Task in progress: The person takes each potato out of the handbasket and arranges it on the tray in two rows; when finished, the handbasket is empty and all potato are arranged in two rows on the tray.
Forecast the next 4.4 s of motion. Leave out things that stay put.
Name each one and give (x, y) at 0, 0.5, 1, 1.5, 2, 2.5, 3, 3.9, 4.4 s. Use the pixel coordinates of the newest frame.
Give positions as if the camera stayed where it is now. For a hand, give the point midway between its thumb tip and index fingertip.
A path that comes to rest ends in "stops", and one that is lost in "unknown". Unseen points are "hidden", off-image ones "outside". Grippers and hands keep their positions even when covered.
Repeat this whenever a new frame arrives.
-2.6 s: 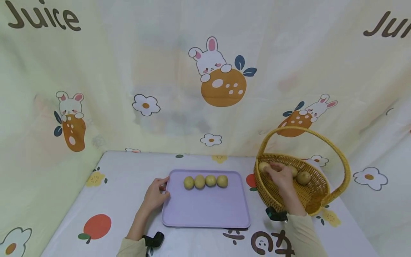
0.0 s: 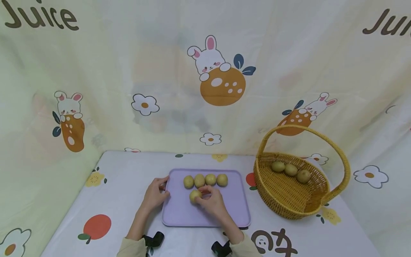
right hand: (205, 192) (199, 194) (198, 191) (198, 190) (200, 190) (208, 183) (223, 175) (277, 163) (300, 168)

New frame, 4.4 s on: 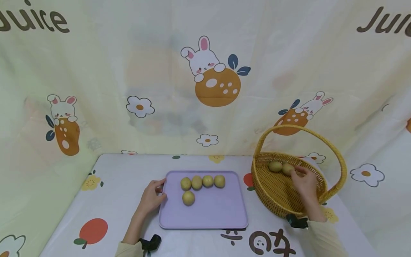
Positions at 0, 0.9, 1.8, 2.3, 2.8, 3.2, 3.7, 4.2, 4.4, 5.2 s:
large yellow-brown potato: (301, 176) (301, 177) (292, 181) (284, 179) (272, 173) (258, 171) (230, 178) (209, 193) (205, 196) (201, 196)
right hand: (297, 168) (304, 174) (298, 176) (291, 174) (279, 168) (266, 167) (237, 174) (217, 188) (213, 191) (211, 192)

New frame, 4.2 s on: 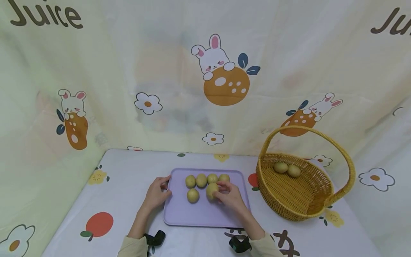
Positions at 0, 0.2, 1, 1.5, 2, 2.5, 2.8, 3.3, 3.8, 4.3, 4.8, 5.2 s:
large yellow-brown potato: (213, 191) (209, 194) stops
right hand: (221, 187) (218, 190) (216, 191) (217, 191) (218, 189) (227, 185) (239, 176) (274, 161) (301, 162) (301, 167) (298, 169) (296, 170)

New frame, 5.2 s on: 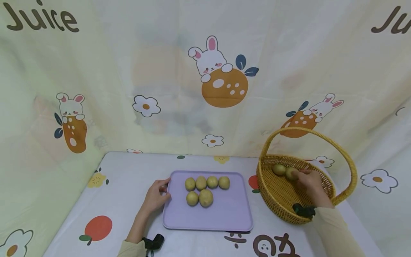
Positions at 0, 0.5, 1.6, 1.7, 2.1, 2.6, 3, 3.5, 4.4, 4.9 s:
small yellow potato: (292, 173) (286, 171) (260, 175) (255, 176) (238, 182) (224, 192) (220, 196) stops
right hand: (297, 172) (296, 169) (268, 173) (263, 173) (246, 180) (234, 189) (229, 193) (229, 193) (231, 194) (240, 185)

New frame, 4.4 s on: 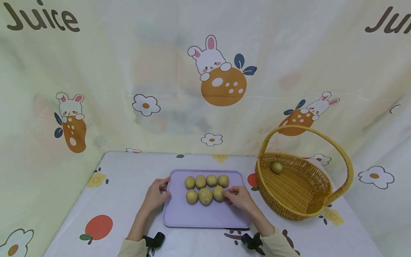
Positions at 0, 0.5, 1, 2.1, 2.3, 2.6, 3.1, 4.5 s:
small yellow potato: (276, 167) (276, 167) (276, 167) (276, 167) (276, 167) (276, 167) (277, 168) (267, 164)
right hand: (230, 192) (239, 183) (254, 167) (285, 162) (286, 161) (286, 161) (281, 165) (273, 159)

